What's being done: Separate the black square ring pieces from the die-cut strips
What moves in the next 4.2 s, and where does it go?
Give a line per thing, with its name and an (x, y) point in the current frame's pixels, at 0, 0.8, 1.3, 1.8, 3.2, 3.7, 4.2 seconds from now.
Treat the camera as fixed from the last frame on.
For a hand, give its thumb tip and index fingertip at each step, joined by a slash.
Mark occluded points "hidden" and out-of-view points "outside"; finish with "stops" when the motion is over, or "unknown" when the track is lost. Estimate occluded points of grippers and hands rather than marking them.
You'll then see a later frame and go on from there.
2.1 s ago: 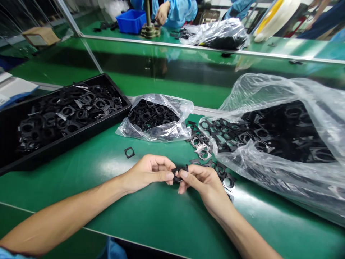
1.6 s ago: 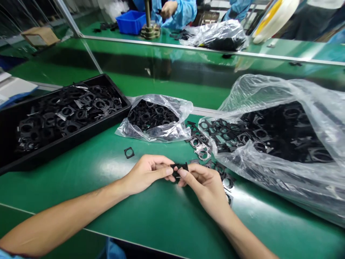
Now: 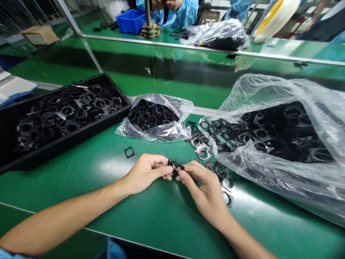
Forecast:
left hand: (177, 167)/(171, 173) (177, 167)/(171, 173) (177, 172)/(174, 173) (176, 173)/(172, 174) (176, 166)/(175, 166) (176, 165)/(173, 166) (173, 165)/(173, 164)
right hand: (179, 169)/(175, 178) (181, 168)/(179, 178) (179, 168)/(180, 180) (180, 170)/(178, 178) (180, 172)/(181, 170) stops

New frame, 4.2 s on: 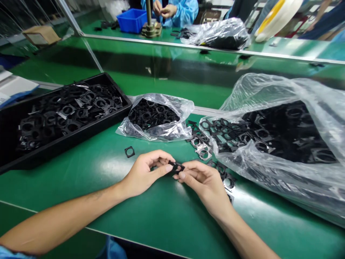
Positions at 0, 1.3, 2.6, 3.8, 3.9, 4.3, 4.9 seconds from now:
small black square ring: (129, 152) (129, 152) (170, 164) (167, 162) (167, 162) (170, 169) (172, 171)
black die-cut frame piece: hidden hidden (198, 164) (179, 164) (179, 164) (178, 170) (178, 171)
left hand: (173, 165)/(173, 164) (103, 86)/(108, 83) (180, 170)/(173, 169) (170, 165)/(169, 163) (169, 165)/(169, 157) (171, 168)/(178, 162) (172, 170)/(179, 167)
right hand: (177, 173)/(179, 170) (172, 175)/(173, 176) (201, 162)/(199, 155) (182, 164)/(187, 169) (182, 164)/(187, 169) (179, 167)/(184, 171) (177, 170)/(182, 175)

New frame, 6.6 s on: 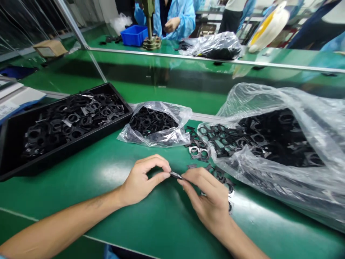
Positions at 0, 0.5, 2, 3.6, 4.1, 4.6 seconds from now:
small black square ring: (175, 175) (175, 185) (174, 181) hidden hidden (185, 178)
black die-cut frame piece: (177, 176) (176, 186) (176, 181) hidden hidden (186, 179)
left hand: (167, 172)/(167, 174) (165, 177)/(171, 179) (170, 177)/(172, 181) unknown
right hand: (180, 179)/(178, 183) (180, 184)/(187, 190) (183, 181)/(178, 180) unknown

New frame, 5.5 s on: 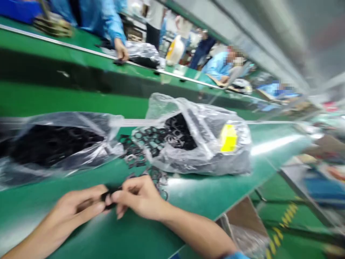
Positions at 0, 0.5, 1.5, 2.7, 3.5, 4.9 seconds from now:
small black square ring: (110, 199) (119, 192) (112, 179) (111, 180) (112, 183) (110, 180)
black die-cut frame piece: (112, 199) (120, 192) (113, 179) (112, 180) (113, 183) (111, 180)
left hand: (113, 200)/(107, 208) (112, 198)/(111, 194) (105, 176)/(111, 179) (111, 182)/(107, 182) (113, 185)/(112, 189) (105, 179)/(109, 184)
right hand: (113, 196)/(128, 206) (119, 192)/(133, 202) (114, 177)/(115, 181) (115, 180)/(112, 184) (115, 179)/(116, 189) (110, 179)/(116, 186)

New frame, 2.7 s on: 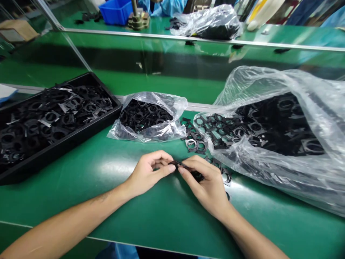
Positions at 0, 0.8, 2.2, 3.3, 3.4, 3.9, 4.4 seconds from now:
small black square ring: (176, 165) (177, 168) (179, 165) (176, 171) (175, 173) (177, 170) (178, 166)
black die-cut frame piece: (177, 165) (178, 168) (179, 165) (177, 172) (176, 173) (178, 170) (178, 166)
left hand: (177, 167)/(172, 165) (178, 170)/(175, 173) (176, 163)/(174, 168) (177, 173)/(173, 174) (176, 177)/(172, 177) (177, 171)/(174, 168) (178, 163)/(176, 163)
right hand: (181, 166)/(178, 169) (181, 165)/(181, 175) (181, 165)/(182, 173) (177, 169)/(179, 174) (177, 171)/(179, 177) (181, 167)/(181, 168) (181, 166)/(179, 165)

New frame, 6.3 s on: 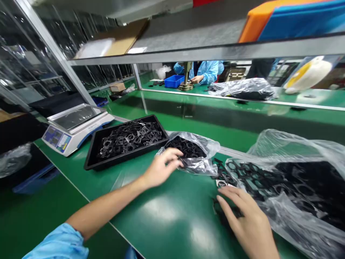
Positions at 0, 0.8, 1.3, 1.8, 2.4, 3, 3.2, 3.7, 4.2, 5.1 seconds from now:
handful of black square rings: hidden hidden (189, 152) (185, 166) (180, 187) (168, 169) stops
black die-cut frame piece: hidden hidden (217, 209) (210, 210) (211, 210) (202, 219) (210, 210) (210, 204) (206, 204) (210, 196)
small black square ring: hidden hidden hidden hidden hidden hidden hidden (174, 185) (178, 183) (198, 193)
left hand: (179, 160)/(182, 155) (181, 157)/(184, 148) (180, 149)/(181, 153) unknown
right hand: (220, 195)/(215, 192) (215, 214)/(220, 208) (217, 215)/(217, 213) (211, 217)/(209, 215) (216, 216)/(213, 220) (209, 212)/(207, 210) (211, 206)/(206, 205) (210, 207)/(205, 194) (211, 205)/(206, 195) (217, 203)/(218, 210)

